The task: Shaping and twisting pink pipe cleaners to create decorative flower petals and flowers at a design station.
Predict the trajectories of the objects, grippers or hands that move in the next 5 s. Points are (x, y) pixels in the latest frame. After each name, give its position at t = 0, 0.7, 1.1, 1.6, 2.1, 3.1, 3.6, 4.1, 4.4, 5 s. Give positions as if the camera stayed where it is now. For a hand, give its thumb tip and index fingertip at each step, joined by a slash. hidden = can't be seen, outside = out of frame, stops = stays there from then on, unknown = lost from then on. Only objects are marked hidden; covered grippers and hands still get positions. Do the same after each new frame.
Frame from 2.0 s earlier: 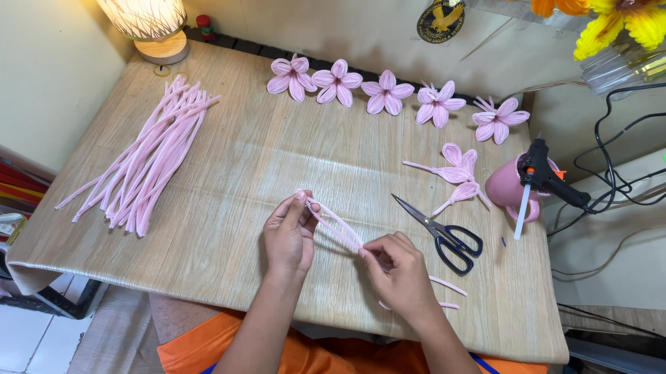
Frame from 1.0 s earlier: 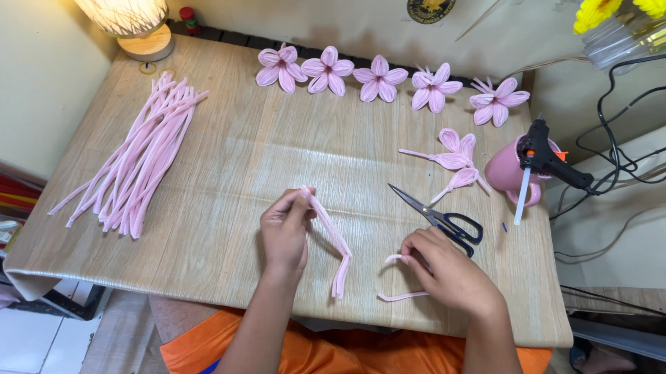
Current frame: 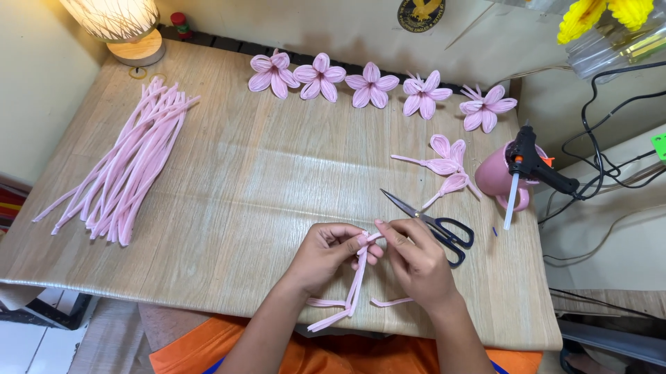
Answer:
short pink pipe cleaner: (377, 236) (374, 242) (375, 246) (375, 247) (376, 245) (382, 247) (379, 250) (384, 250) (387, 250) (380, 237)
left hand: (369, 239)/(377, 242) (364, 244)/(372, 246) (368, 249)/(374, 252) (368, 250)/(376, 252) (368, 245)/(376, 248) (369, 259)/(377, 251) (368, 258)/(377, 252) (371, 258)/(375, 252) (368, 252)/(370, 244) (368, 237)/(372, 226)
right hand: (389, 237)/(375, 223) (385, 249)/(368, 244) (389, 253)/(369, 255) (382, 253)/(368, 250) (381, 249)/(372, 243) (384, 259)/(369, 249) (387, 246)/(381, 249) (390, 252)/(389, 252) (393, 256)/(391, 254) (378, 252)/(378, 246)

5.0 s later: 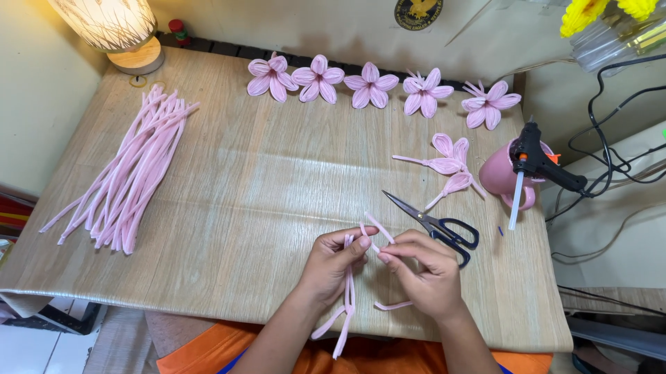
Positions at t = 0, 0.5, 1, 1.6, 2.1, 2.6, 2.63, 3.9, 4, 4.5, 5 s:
twisted pink pipe cleaner bundle: (349, 295) (350, 286) (352, 289) (355, 296) (357, 299) (361, 299) (361, 299) (355, 315) (355, 316) (357, 301) (365, 298)
short pink pipe cleaner: (382, 241) (374, 242) (367, 246) (375, 257) (374, 254) (379, 263) (379, 263) (395, 242) (396, 243) (365, 215) (365, 215)
left hand: (370, 241)/(375, 229) (360, 229)/(367, 224) (361, 228)/(366, 220) (377, 242)/(382, 240) (376, 241)/(380, 235) (381, 245)/(387, 243) (380, 245)/(386, 244) (389, 252)/(399, 264) (389, 254)/(399, 263) (364, 230)/(372, 232) (366, 226)/(374, 236)
right hand: (380, 257)/(380, 251) (375, 257)/(371, 258) (369, 260)/(366, 260) (381, 238)/(377, 234) (380, 240)/(381, 235) (382, 245)/(377, 238) (382, 245)/(377, 238) (408, 230)/(410, 235) (408, 229)/(410, 235) (376, 243)/(366, 243) (369, 238)/(359, 243)

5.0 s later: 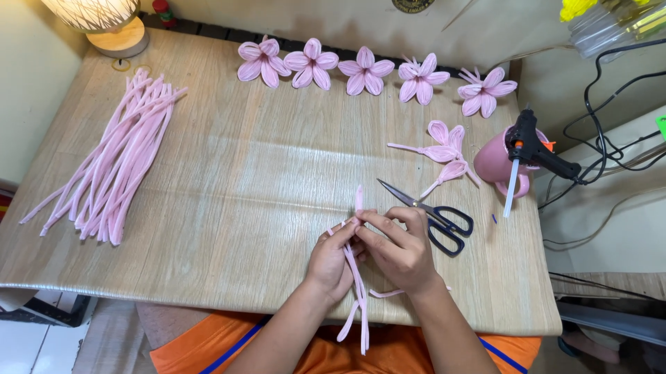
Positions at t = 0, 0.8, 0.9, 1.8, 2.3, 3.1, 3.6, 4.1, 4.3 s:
twisted pink pipe cleaner bundle: (359, 286) (344, 264) (340, 261) (337, 256) (333, 252) (329, 259) (357, 219) (345, 228) (340, 233)
short pink pipe cleaner: (359, 203) (387, 241) (378, 257) (351, 255) (345, 249) hidden hidden hidden hidden
left hand: (360, 213)/(368, 224) (318, 203)/(351, 216) (303, 197)/(338, 212) (295, 197)/(324, 213) (281, 196)/(305, 211) (277, 186)/(299, 203) (349, 232)/(352, 216) (368, 247)/(371, 248) (365, 249)/(364, 249)
right hand: (364, 225)/(353, 230) (396, 235)/(398, 232) (387, 252)/(386, 248) (361, 262)/(354, 259) (354, 259)/(349, 254) (343, 276)/(351, 292) (380, 247)/(372, 265) (369, 254)/(366, 271) (372, 254)/(380, 279)

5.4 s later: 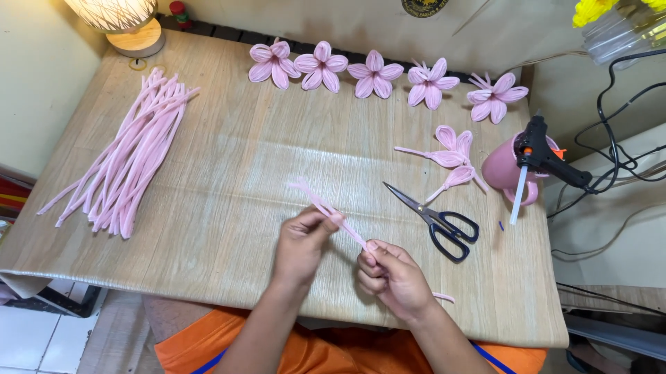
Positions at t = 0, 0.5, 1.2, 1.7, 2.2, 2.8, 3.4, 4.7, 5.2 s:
twisted pink pipe cleaner bundle: (346, 228) (337, 223) (317, 210) (315, 209) (320, 209) stops
left hand: (342, 220)/(344, 218) (291, 194)/(295, 190) (269, 195)/(243, 175) (344, 237)/(336, 214) (345, 243)/(347, 210) (346, 247)/(349, 215) (353, 248)/(347, 208) stops
right hand: (371, 246)/(371, 268) (367, 244)/(369, 265) (347, 227)/(349, 226) (345, 217)/(347, 232) (358, 224)/(355, 216) (369, 209)/(364, 208) (366, 223)/(368, 215) (366, 205)/(367, 206) (367, 203)/(369, 206)

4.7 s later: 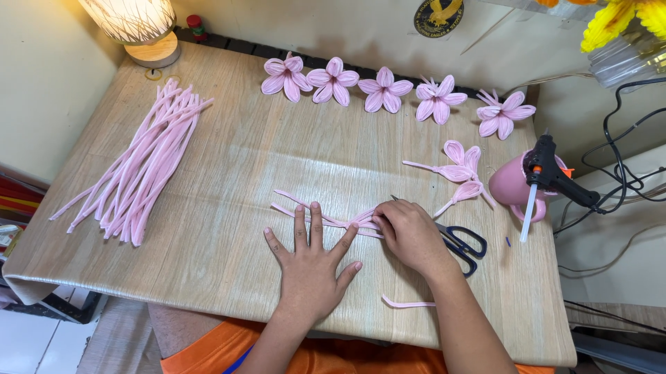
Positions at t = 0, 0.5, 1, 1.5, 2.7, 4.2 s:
right hand: (375, 218)/(376, 219) (377, 216)/(378, 219) (376, 215)/(378, 218) (375, 221)/(379, 219) (380, 226)/(381, 225) (383, 231)/(378, 221)

